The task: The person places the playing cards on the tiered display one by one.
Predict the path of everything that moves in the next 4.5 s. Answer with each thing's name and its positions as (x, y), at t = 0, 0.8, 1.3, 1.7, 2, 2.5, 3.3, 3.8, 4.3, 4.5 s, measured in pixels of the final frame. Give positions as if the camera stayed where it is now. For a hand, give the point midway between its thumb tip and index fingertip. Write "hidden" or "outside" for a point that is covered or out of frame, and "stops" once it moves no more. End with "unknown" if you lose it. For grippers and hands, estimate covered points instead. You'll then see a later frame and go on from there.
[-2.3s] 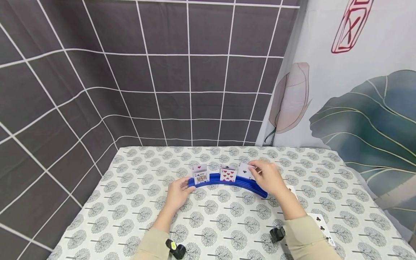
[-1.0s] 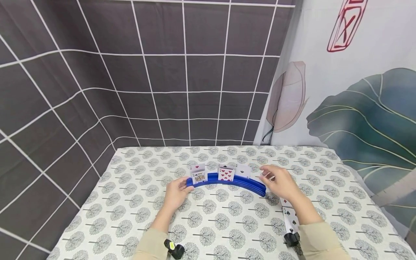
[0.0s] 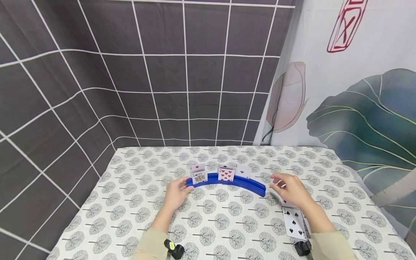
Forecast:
clubs playing card: (306, 227) (306, 227) (306, 227) (306, 227) (306, 227) (306, 227) (317, 228) (317, 228) (316, 214) (315, 208)
right hand: (274, 182) (283, 191) (290, 197) (298, 207) (301, 212) (311, 218) (317, 222) (320, 220) (316, 207) (313, 202)

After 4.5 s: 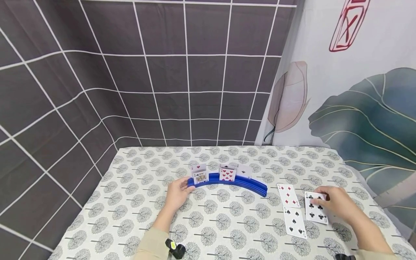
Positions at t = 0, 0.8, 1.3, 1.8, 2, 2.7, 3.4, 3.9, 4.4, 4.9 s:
clubs playing card: (316, 208) (305, 188) (294, 186) (284, 181) (280, 180) (266, 178) (253, 178) (249, 178) (246, 179) (244, 178)
right hand: (315, 202) (310, 181) (298, 178) (288, 175) (284, 174) (270, 175) (258, 176) (253, 177) (250, 177) (248, 177)

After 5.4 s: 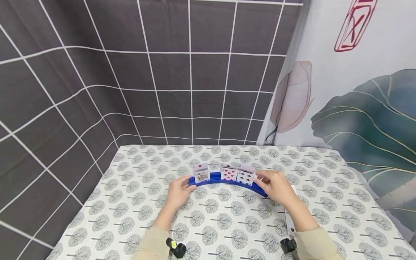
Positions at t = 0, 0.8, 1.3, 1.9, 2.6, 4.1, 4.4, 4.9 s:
five of diamonds playing card: (293, 191) (293, 191) (293, 191) (293, 191) (292, 197) (285, 180) (279, 177) (270, 175)
right hand: (258, 179) (272, 180) (281, 184) (287, 187) (294, 195) (291, 176) (285, 174) (277, 172)

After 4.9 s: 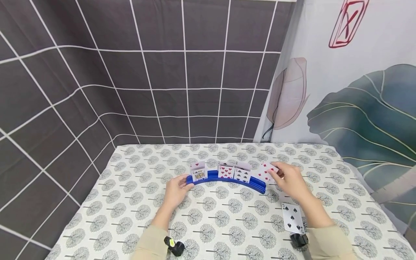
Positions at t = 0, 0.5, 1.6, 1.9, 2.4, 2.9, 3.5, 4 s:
five of spades playing card: (292, 218) (292, 218) (292, 218) (292, 218) (292, 218) (292, 218) (286, 210) (276, 194)
right hand: (273, 169) (267, 171) (272, 184) (276, 192) (287, 204) (294, 213) (292, 210) (279, 190)

